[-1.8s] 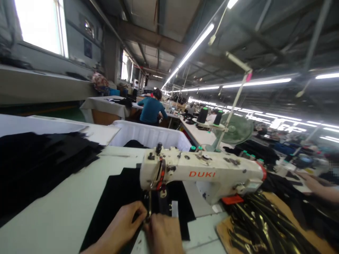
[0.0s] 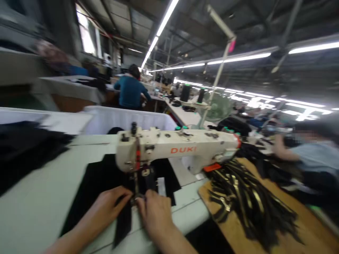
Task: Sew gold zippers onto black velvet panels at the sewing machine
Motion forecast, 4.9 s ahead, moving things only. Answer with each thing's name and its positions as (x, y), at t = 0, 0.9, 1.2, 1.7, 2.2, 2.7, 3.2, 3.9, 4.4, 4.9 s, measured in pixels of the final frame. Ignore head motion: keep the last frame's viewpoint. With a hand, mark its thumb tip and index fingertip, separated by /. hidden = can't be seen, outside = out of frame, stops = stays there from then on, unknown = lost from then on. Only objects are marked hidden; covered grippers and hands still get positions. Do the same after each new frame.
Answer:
black velvet panel with gold zipper: (123, 185) (118, 192) (116, 192) (118, 192) (116, 192) (119, 188) (116, 190) (119, 188) (116, 187) (114, 188)
pink thread snips: hidden (133, 200) (133, 201) (134, 201) (133, 202) (132, 203) (133, 200) (138, 201) (141, 202) (135, 204)
left hand: (133, 197)/(133, 200) (125, 198)/(127, 204) (125, 197)/(127, 203) (125, 197)/(127, 203) (126, 200)/(126, 209) (125, 195)/(126, 199) (124, 199)/(125, 203) (122, 192)/(122, 196) (124, 206)/(128, 199) (122, 202)/(132, 196)
right hand: (136, 203)/(142, 203) (135, 202)/(137, 206) (134, 202)/(137, 206) (135, 201)/(137, 206) (135, 201)/(134, 205) (133, 203)/(137, 206) (134, 199)/(138, 203) (131, 202)/(134, 205) (141, 201)/(136, 189) (146, 200)/(130, 192)

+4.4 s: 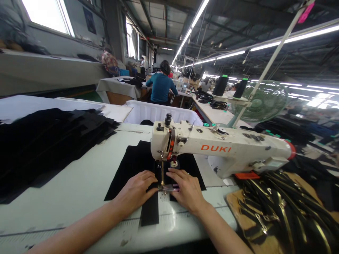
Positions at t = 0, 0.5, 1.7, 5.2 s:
pink thread snips: (171, 189) (165, 189) (164, 180) hidden
left hand: (157, 187)/(160, 183) (155, 184)/(163, 181) (154, 181)/(162, 176) unknown
right hand: (170, 188)/(167, 176) (174, 188)/(161, 177) (172, 179)/(162, 171) unknown

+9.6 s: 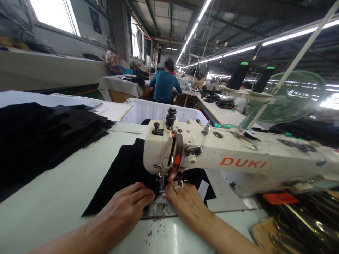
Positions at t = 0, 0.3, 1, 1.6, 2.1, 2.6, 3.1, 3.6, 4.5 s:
black velvet panel with gold zipper: (142, 179) (142, 179) (144, 179) (143, 179) (143, 177) (144, 176) (142, 173) (141, 170) (141, 167)
pink thread snips: (164, 195) (162, 192) (164, 190) (170, 191) hidden hidden hidden hidden hidden
left hand: (146, 200)/(158, 200) (150, 199)/(161, 199) (146, 198)/(163, 202) (147, 200)/(163, 202) (150, 199)/(164, 204) (146, 197)/(159, 205) (147, 198)/(161, 198) (152, 196)/(162, 191) (146, 191)/(162, 183)
right hand: (166, 193)/(165, 189) (166, 193)/(164, 190) (168, 191)/(166, 190) (165, 199)/(168, 185) (175, 203)/(157, 194) (173, 201)/(158, 192) (174, 197)/(158, 189) (173, 195)/(159, 185) (177, 193)/(164, 182)

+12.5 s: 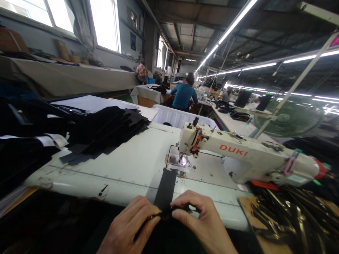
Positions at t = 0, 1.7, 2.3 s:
black velvet panel with gold zipper: (167, 224) (165, 223) outside
left hand: (157, 215)/(163, 218) (158, 221)/(161, 209) (164, 236)/(164, 233)
right hand: (172, 213)/(172, 206) (178, 230)/(171, 224) (174, 249)/(172, 227)

